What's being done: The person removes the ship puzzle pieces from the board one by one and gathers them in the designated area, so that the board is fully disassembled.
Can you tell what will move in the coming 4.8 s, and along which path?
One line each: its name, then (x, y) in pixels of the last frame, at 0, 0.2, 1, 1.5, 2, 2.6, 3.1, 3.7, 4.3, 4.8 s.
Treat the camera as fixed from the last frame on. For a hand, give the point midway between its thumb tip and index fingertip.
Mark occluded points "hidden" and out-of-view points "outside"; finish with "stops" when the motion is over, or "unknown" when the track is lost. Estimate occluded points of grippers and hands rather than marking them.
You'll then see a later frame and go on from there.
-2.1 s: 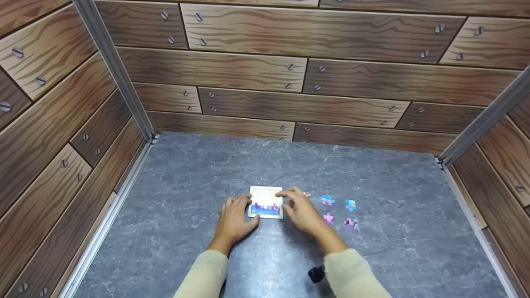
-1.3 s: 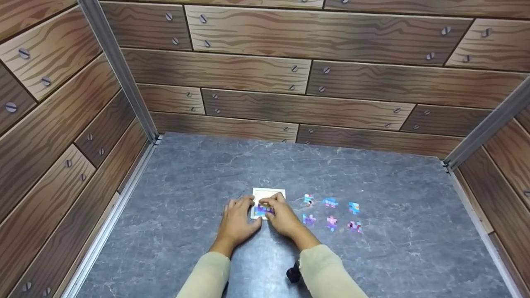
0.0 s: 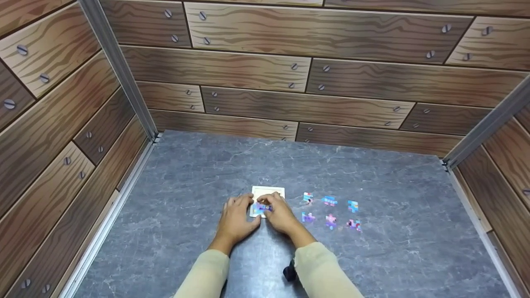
blue and purple corner puzzle piece: (258, 209) (258, 208) (258, 208) (259, 208) (260, 208) (261, 207) (261, 207) (262, 207) (265, 208) (273, 212)
right hand: (270, 209) (269, 209) (269, 206) (269, 205) (271, 207) (270, 207) (270, 208) (270, 207) (272, 209) (281, 212)

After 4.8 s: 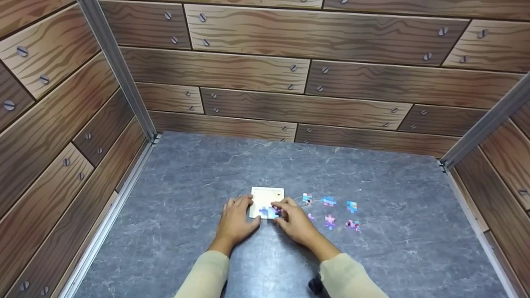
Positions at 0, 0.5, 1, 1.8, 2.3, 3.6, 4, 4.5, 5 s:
blue and purple corner puzzle piece: (272, 213) (294, 226) (308, 240) (308, 241) (308, 241) hidden hidden hidden hidden
right hand: (281, 213) (301, 225) (312, 240) (311, 242) (311, 241) (279, 209) (277, 210) stops

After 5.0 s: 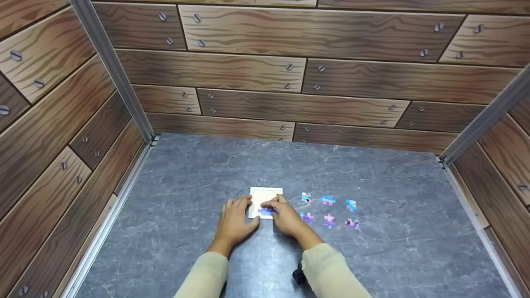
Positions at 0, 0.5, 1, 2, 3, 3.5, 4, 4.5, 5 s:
blue edge puzzle piece: (266, 211) (265, 212) (266, 211) (269, 208) (276, 210) (298, 215) (315, 232) (327, 241) (327, 242)
right hand: (275, 212) (276, 212) (274, 213) (276, 209) (284, 209) (305, 215) (321, 230) (331, 240) (331, 242)

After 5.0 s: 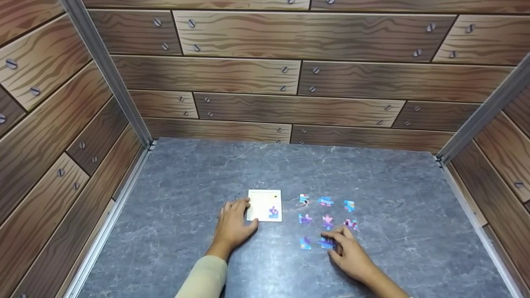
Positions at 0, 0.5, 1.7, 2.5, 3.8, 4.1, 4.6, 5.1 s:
blue and pink corner puzzle piece: (273, 213) (273, 213) (273, 213) (274, 213) (273, 213) (273, 214) (278, 217) (303, 224)
right hand: (330, 243) (330, 245) (300, 212) (277, 216) (278, 215) (278, 217) (284, 217) (307, 224)

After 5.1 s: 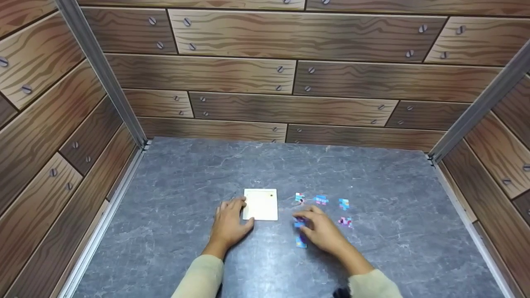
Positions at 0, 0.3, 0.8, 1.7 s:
blue and pink corner puzzle piece: (299, 223) (321, 230) (346, 241) (347, 243)
right hand: (302, 222) (324, 229) (348, 241) (346, 244)

